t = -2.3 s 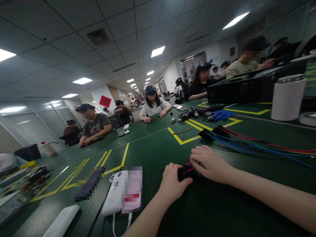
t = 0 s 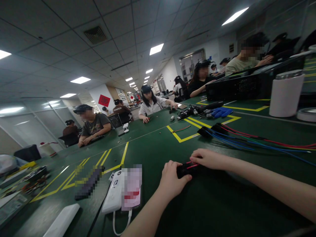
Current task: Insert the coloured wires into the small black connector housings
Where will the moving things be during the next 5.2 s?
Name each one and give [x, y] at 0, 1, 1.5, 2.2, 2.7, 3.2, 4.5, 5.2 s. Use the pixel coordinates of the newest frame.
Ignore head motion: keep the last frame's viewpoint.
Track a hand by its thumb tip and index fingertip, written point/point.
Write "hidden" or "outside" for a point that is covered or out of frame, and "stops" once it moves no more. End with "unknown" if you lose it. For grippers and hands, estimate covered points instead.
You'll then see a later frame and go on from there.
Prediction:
short red wire: [194, 165] [203, 159] [194, 165] [193, 164] [188, 163] [189, 164] [189, 164] [187, 162]
right hand: [190, 158]/[195, 166] [192, 142]/[197, 150] [189, 153]/[192, 159] [190, 157]/[185, 153] [191, 166]/[195, 169] [194, 165]/[197, 170] [193, 165]/[195, 167] [192, 162]/[193, 163]

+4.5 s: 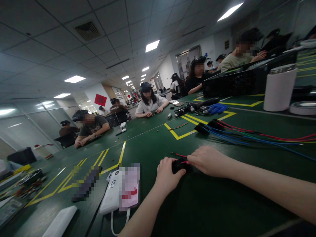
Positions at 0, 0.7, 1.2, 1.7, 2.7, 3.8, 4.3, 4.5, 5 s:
short red wire: [186, 161] [184, 159] [184, 159] [185, 159] [185, 160] [187, 154] [182, 155] [182, 155] [171, 156]
right hand: [190, 162]/[192, 164] [189, 159]/[190, 160] [190, 159]/[190, 160] [191, 160]/[191, 161] [190, 161]/[192, 164] [189, 151]/[190, 153] [187, 153]/[180, 153] [189, 156]/[182, 154] [186, 173]/[178, 160]

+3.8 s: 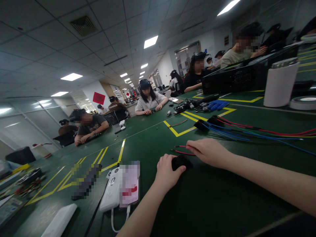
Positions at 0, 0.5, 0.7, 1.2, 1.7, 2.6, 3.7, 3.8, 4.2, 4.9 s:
small black connector housing: [179, 162] [179, 163] [179, 163] [183, 162] [175, 155] [170, 142] stops
short red wire: [187, 151] [181, 151] [181, 152] [171, 152] [167, 148] [162, 142] stops
black connector housing with blue wires: [201, 126] [201, 126] [201, 126] [201, 126] [201, 126] [201, 126] [185, 139] [177, 152] [175, 161] [177, 162]
left hand: [183, 167]/[178, 159] [184, 168]/[178, 160] [184, 168]/[179, 159] [182, 170]/[178, 159] [177, 167]/[169, 151] [176, 166]/[164, 149] [177, 161]/[166, 147] [179, 161]/[167, 147] [182, 166]/[175, 159] [182, 168]/[176, 160]
right hand: [188, 148]/[189, 150] [187, 150]/[179, 150] [189, 153]/[182, 151] [186, 170]/[178, 157] [178, 159]/[173, 151] [172, 145]/[168, 140] [191, 142]/[186, 135] [186, 154]/[179, 148] [182, 155]/[185, 155] [183, 150]/[190, 154]

